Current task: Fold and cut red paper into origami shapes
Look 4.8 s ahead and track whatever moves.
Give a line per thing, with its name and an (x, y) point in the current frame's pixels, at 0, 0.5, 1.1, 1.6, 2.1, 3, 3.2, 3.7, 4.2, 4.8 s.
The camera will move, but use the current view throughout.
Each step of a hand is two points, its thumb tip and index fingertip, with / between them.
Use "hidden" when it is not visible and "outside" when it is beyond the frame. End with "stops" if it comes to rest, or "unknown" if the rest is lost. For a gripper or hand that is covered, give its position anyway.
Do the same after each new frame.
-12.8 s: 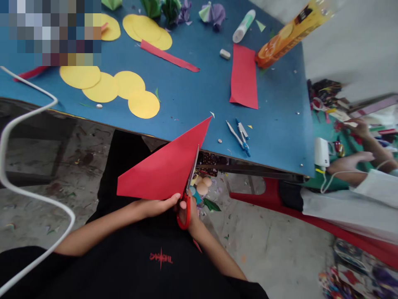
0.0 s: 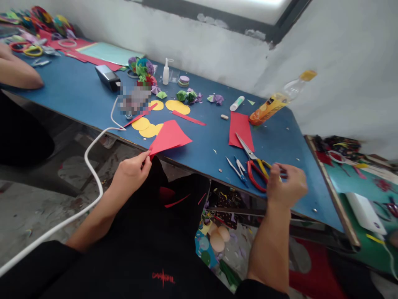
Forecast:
large creased red paper sheet: (169, 137) (176, 135) (190, 139) (199, 148) (196, 143) (198, 147) (214, 127) (203, 102) stops
left hand: (148, 158)/(150, 152) (143, 150)/(149, 146) (166, 142)/(175, 140) (174, 140)/(174, 137) (189, 147)/(193, 141) (180, 138)/(183, 121) (186, 119)/(186, 118) (183, 94)/(182, 97) stops
right hand: (272, 168)/(268, 167) (182, 200)/(180, 200) (211, 198)/(207, 195) (194, 153)/(193, 150) (191, 158)/(191, 152) (224, 162)/(221, 153) (237, 135)/(231, 130) (219, 114)/(220, 116) stops

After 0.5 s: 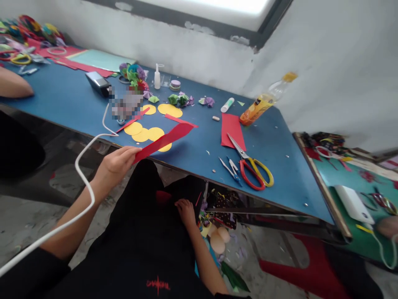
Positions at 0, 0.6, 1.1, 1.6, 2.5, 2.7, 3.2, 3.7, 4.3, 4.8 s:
large creased red paper sheet: (168, 139) (181, 142) (191, 151) (188, 145) (191, 149) (205, 129) (193, 105) stops
left hand: (134, 155)/(141, 151) (158, 146)/(167, 143) (166, 144)/(165, 141) (182, 150)/(185, 144) (172, 141)/(174, 124) (176, 122)/(177, 122) (172, 99)/(172, 101) stops
right hand: (178, 203)/(176, 203) (205, 199)/(202, 196) (185, 155)/(184, 152) (184, 161)/(184, 154) (215, 163)/(212, 154) (225, 136)/(221, 131) (208, 116)/(210, 118) (207, 119)/(209, 119) stops

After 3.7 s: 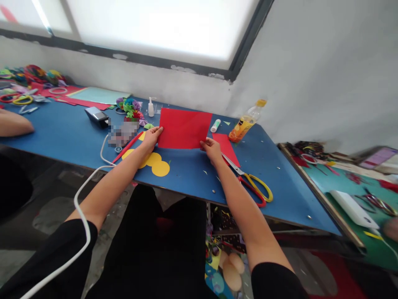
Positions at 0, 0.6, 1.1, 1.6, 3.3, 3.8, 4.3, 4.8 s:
large creased red paper sheet: (184, 130) (184, 129) (183, 130) (181, 132) (182, 141) (182, 141) (182, 141) (186, 143)

